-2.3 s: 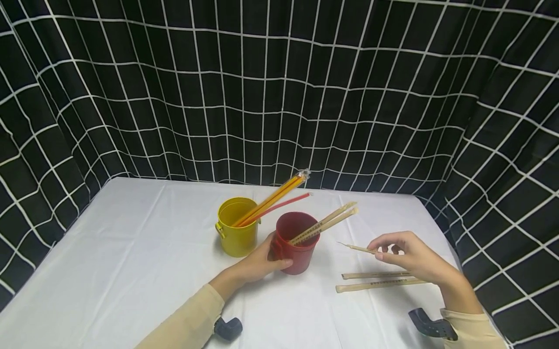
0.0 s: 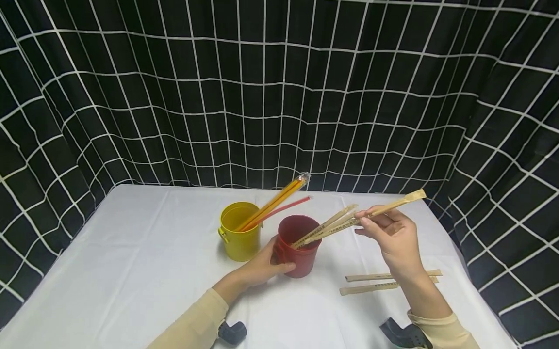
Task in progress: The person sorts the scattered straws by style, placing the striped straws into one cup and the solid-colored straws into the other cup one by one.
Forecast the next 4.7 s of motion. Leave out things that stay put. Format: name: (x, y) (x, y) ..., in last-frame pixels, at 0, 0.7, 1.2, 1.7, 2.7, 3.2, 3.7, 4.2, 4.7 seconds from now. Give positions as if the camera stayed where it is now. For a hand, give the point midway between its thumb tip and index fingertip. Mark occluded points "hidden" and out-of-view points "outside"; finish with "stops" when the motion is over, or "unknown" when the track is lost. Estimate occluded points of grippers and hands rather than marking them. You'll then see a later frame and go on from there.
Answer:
paper-wrapped straw: (360, 218) (332, 233) (325, 231) stops
paper-wrapped straw: (390, 276) (390, 276) (390, 276) (390, 276) (390, 276) (388, 279) (388, 280) (389, 278) (392, 247)
right hand: (366, 213) (344, 221) (349, 219) (360, 228) (381, 261) (383, 267) (382, 268) (381, 266) (386, 236)

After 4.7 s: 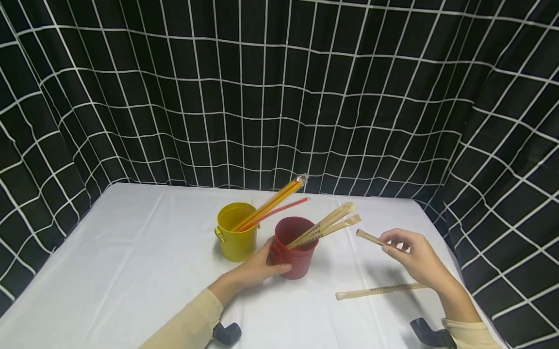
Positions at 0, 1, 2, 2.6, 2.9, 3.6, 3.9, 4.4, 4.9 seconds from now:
paper-wrapped straw: (389, 247) (405, 232) (400, 213) (367, 219) (356, 222) (343, 227) (331, 234) (325, 234) (324, 233)
right hand: (383, 238) (401, 225) (399, 205) (371, 213) (362, 217) (349, 220) (340, 227) (339, 227) (365, 241)

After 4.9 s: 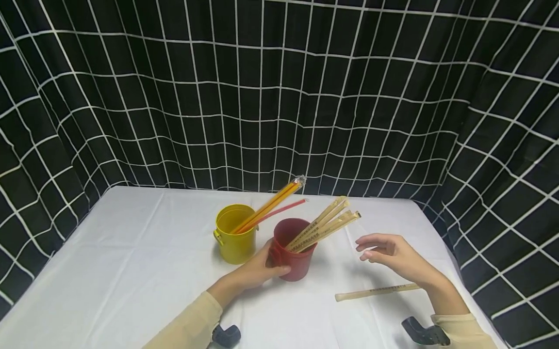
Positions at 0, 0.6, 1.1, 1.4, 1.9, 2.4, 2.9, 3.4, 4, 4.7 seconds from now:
paper-wrapped straw: (383, 291) (380, 291) (380, 286) (378, 278) (379, 269) (378, 262) (380, 254) (389, 238) (400, 216) (364, 216)
right hand: (364, 241) (374, 280) (375, 276) (374, 270) (373, 259) (374, 254) (377, 242) (389, 226) (401, 207) (371, 208)

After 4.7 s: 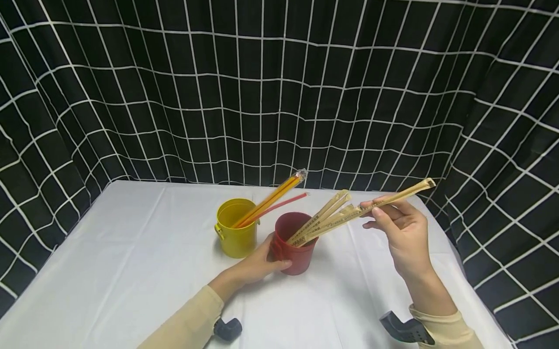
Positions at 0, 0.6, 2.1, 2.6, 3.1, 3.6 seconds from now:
paper-wrapped straw: (367, 210) (348, 217) (319, 223) stops
left hand: (299, 237) (299, 237) (299, 237) (296, 243) (280, 250) (250, 237)
right hand: (374, 203) (356, 211) (334, 231) (342, 232) (358, 224) (371, 211)

